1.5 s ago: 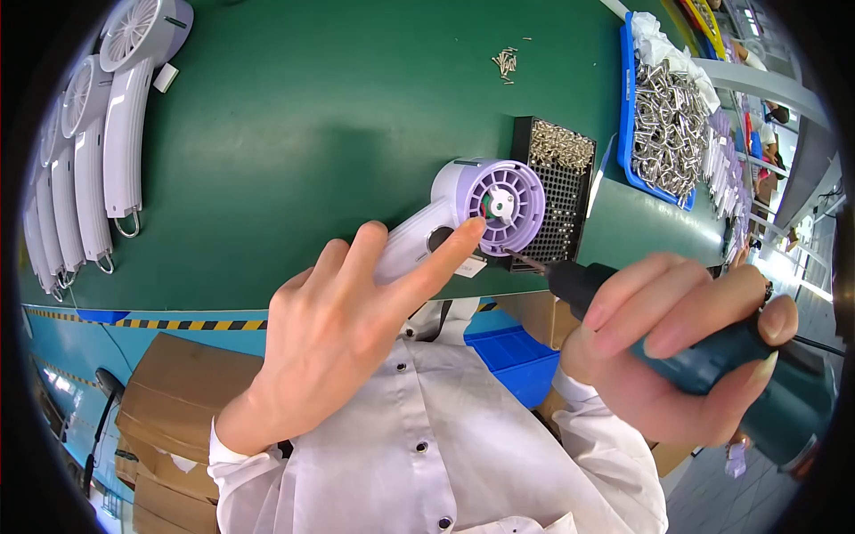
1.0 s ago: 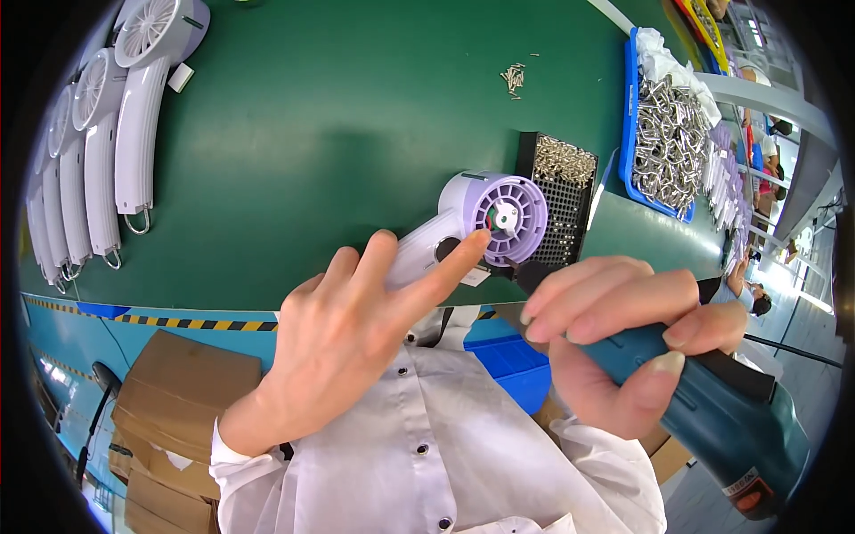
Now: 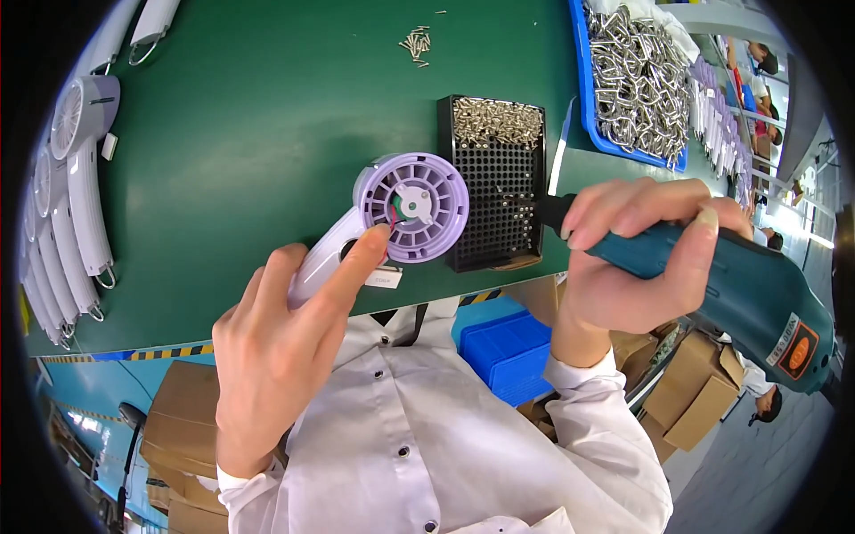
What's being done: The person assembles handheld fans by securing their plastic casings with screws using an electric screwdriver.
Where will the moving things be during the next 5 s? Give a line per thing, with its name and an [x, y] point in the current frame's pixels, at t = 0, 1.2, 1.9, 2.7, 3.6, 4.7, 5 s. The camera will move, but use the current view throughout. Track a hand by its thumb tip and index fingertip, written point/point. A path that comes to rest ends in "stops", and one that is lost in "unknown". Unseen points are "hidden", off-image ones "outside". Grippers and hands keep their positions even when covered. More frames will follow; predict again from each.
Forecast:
teal electric screwdriver: [695, 274] [648, 386] [748, 321] [710, 256] [704, 325] [575, 421] [580, 422]
lavender handheld fan: [367, 230] [381, 235] outside outside hidden hidden hidden
lavender handheld fan: [84, 171] [84, 171] [84, 171] [81, 185] [311, 142] [360, 121] [342, 132]
left hand: [326, 295]/[371, 237] [342, 301]/[395, 232] outside [87, 210]/[60, 211] [343, 208]/[319, 158] [391, 199]/[351, 147] [380, 198]/[344, 150]
right hand: [719, 235]/[720, 184] [529, 312]/[585, 154] [784, 327]/[802, 262] [725, 205]/[725, 176] [781, 372]/[791, 286] [629, 468]/[640, 365] [632, 526]/[688, 458]

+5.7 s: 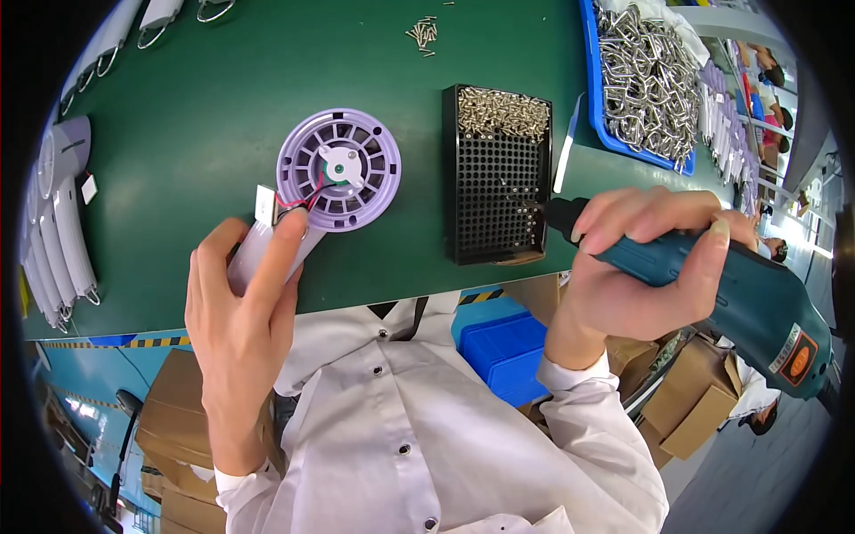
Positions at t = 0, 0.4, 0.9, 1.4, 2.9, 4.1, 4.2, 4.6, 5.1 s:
teal electric screwdriver: [701, 278] [699, 281] [713, 356] [660, 321] [711, 307] [587, 448] [633, 446] [707, 270] [716, 274]
lavender handheld fan: [305, 214] [318, 205] [380, 246] [380, 248] [383, 244] [388, 241] [394, 241] [382, 244] [381, 240]
left hand: [278, 270]/[292, 215] [296, 266]/[329, 206] [325, 305]/[382, 253] [331, 305]/[387, 249] [327, 307]/[387, 254] [327, 299]/[400, 242] [323, 299]/[402, 243] [331, 308]/[387, 253] [330, 302]/[387, 251]
right hand: [729, 249]/[725, 202] [715, 240]/[711, 200] [792, 427]/[827, 326] [751, 356]/[772, 218] [777, 330]/[778, 253] [583, 520]/[668, 412] outside/[741, 456] [740, 238]/[734, 210] [767, 259]/[757, 217]

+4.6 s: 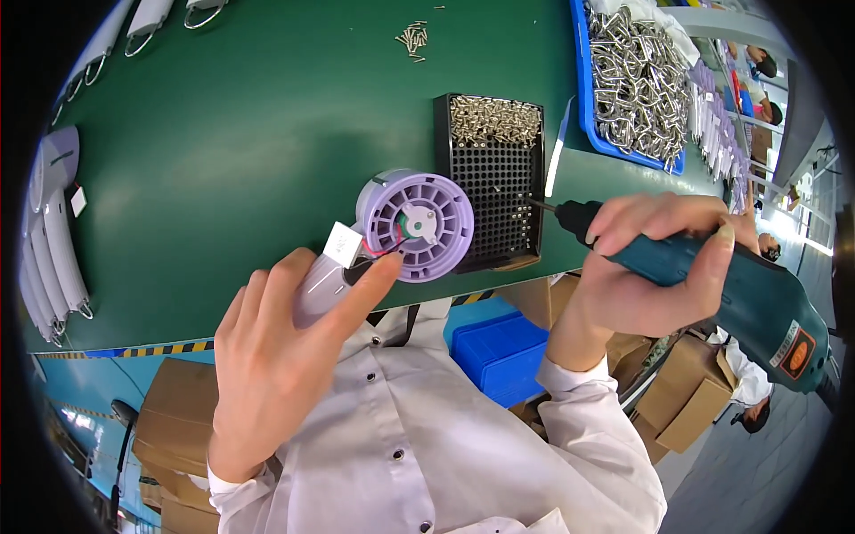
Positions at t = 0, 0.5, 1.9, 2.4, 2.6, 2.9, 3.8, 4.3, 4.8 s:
teal electric screwdriver: [701, 274] [710, 277] [667, 504] [719, 361] [721, 324] [720, 285] [707, 316] [598, 437] [557, 452]
lavender handheld fan: [374, 251] [374, 248] [397, 241] outside outside outside hidden hidden hidden
lavender handheld fan: [57, 220] [57, 220] [57, 220] [57, 220] [57, 220] [43, 213] [204, 187] [326, 141] [330, 141]
left hand: [326, 317]/[380, 262] [324, 312]/[381, 260] [327, 311]/[422, 254] outside outside unknown
right hand: [734, 242]/[728, 214] [761, 262]/[750, 221] outside/[732, 512] [744, 369]/[762, 320] [748, 324]/[754, 290] [748, 257]/[741, 227] [767, 331]/[769, 275] [697, 504]/[726, 401] [623, 508]/[644, 409]

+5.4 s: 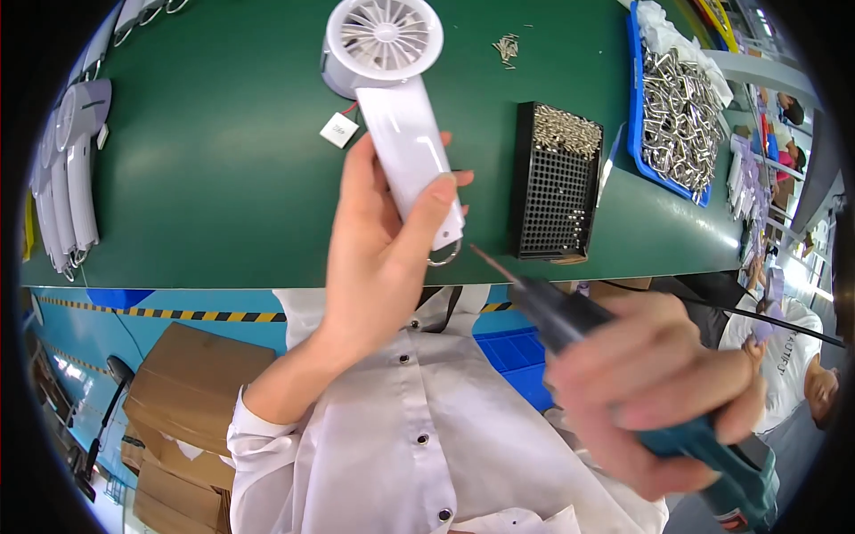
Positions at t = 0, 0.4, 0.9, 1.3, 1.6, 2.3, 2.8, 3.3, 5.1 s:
teal electric screwdriver: [661, 400] [717, 309] [719, 299] [724, 307] [737, 341] [729, 290] [737, 298] [724, 290] [677, 373]
lavender handheld fan: [397, 117] [380, 171] [392, 218] [415, 220] [449, 236] [461, 241] [444, 234] [436, 236] [465, 229]
left hand: [448, 178]/[415, 124] [352, 228]/[340, 163] [360, 260]/[389, 208] [379, 267]/[416, 225] [400, 282]/[469, 239] [402, 283]/[478, 239] [396, 284]/[467, 239] [391, 281]/[463, 236] [401, 273]/[485, 225]
right hand: [689, 492]/[741, 403] [745, 294]/[758, 258] [745, 273]/[738, 252] [758, 296]/[751, 262] [789, 410]/[814, 319] [747, 279]/[758, 201] [773, 298]/[780, 258] [746, 257]/[741, 236] [697, 398]/[725, 314]

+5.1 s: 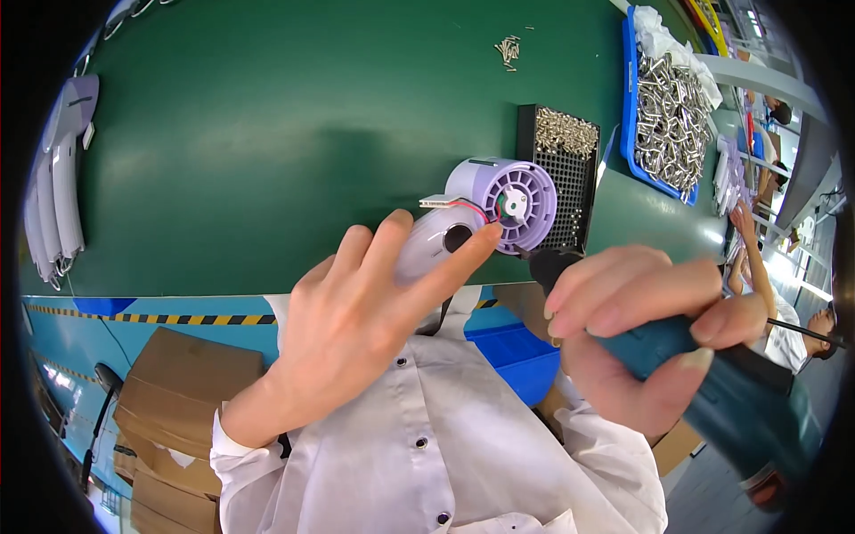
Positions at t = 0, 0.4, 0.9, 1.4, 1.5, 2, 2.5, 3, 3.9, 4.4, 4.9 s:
teal electric screwdriver: [681, 367] [683, 374] [712, 309] [713, 298] [714, 295] [712, 293] [728, 333] [727, 295] [757, 409] [711, 344] [718, 317]
lavender handheld fan: [461, 230] [455, 229] [436, 224] [431, 222] [433, 223] [435, 222] [456, 225] [477, 231] [475, 180] outside outside
left hand: [398, 275]/[484, 226] [394, 277]/[476, 228] [390, 275]/[468, 230] [397, 269]/[465, 228] [399, 271]/[467, 229] [400, 272]/[469, 228] [392, 271]/[480, 226] [403, 274]/[479, 230] [434, 244]/[509, 182] outside outside
right hand: [700, 389]/[724, 312] [680, 421]/[722, 341] [735, 286]/[741, 263] [729, 264]/[726, 245] [734, 262]/[724, 247] [731, 262]/[718, 245] [786, 375]/[801, 308] [800, 349]/[818, 231] [766, 441]/[799, 383] [727, 335]/[731, 307] [752, 316]/[749, 281]

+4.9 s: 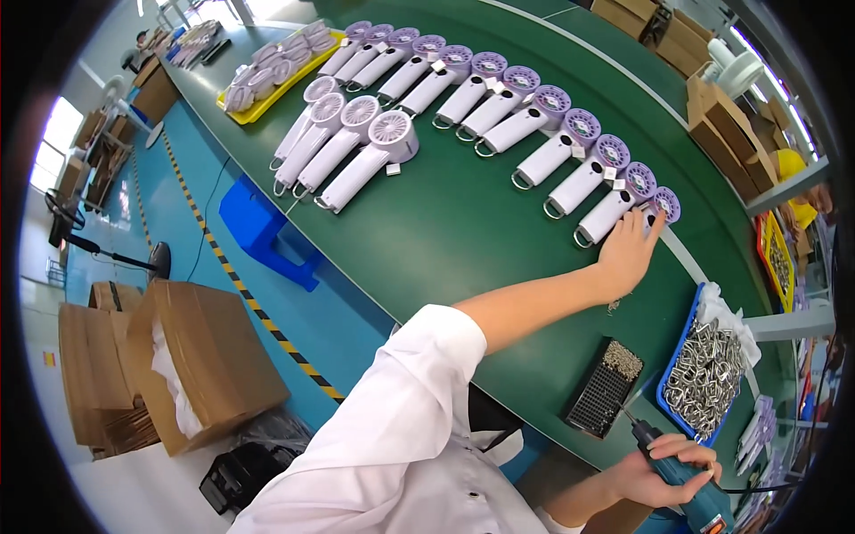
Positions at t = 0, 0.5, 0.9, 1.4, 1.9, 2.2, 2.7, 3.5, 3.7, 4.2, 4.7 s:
teal electric screwdriver: [681, 478] [700, 466] [695, 454] [688, 455] [645, 457] [625, 449] [612, 436] [656, 486] [685, 464] [684, 454] [685, 463]
lavender handheld fan: [649, 219] [618, 268] stops
lavender handheld fan: [366, 162] [366, 162] [345, 155] [419, 215] [551, 320] [548, 320] [551, 321] [544, 310] [532, 325] [517, 356] [532, 382]
left hand: [638, 249]/[657, 208] [410, 153]/[400, 124] [342, 163]/[331, 161] [422, 239]/[423, 239] [552, 336]/[547, 311] [552, 334]/[546, 312] [549, 333]/[549, 314] [539, 338]/[539, 301] [510, 359]/[535, 320] [494, 371]/[533, 341] [490, 389]/[551, 384]
right hand: [708, 476]/[711, 454] [714, 445]/[719, 433] [697, 427]/[707, 420] [699, 431]/[703, 427] [683, 487]/[691, 442] [661, 482]/[671, 431] [637, 462]/[651, 416] [677, 515]/[694, 475] [707, 453]/[716, 435] [698, 431]/[697, 427] [716, 471]/[721, 436]

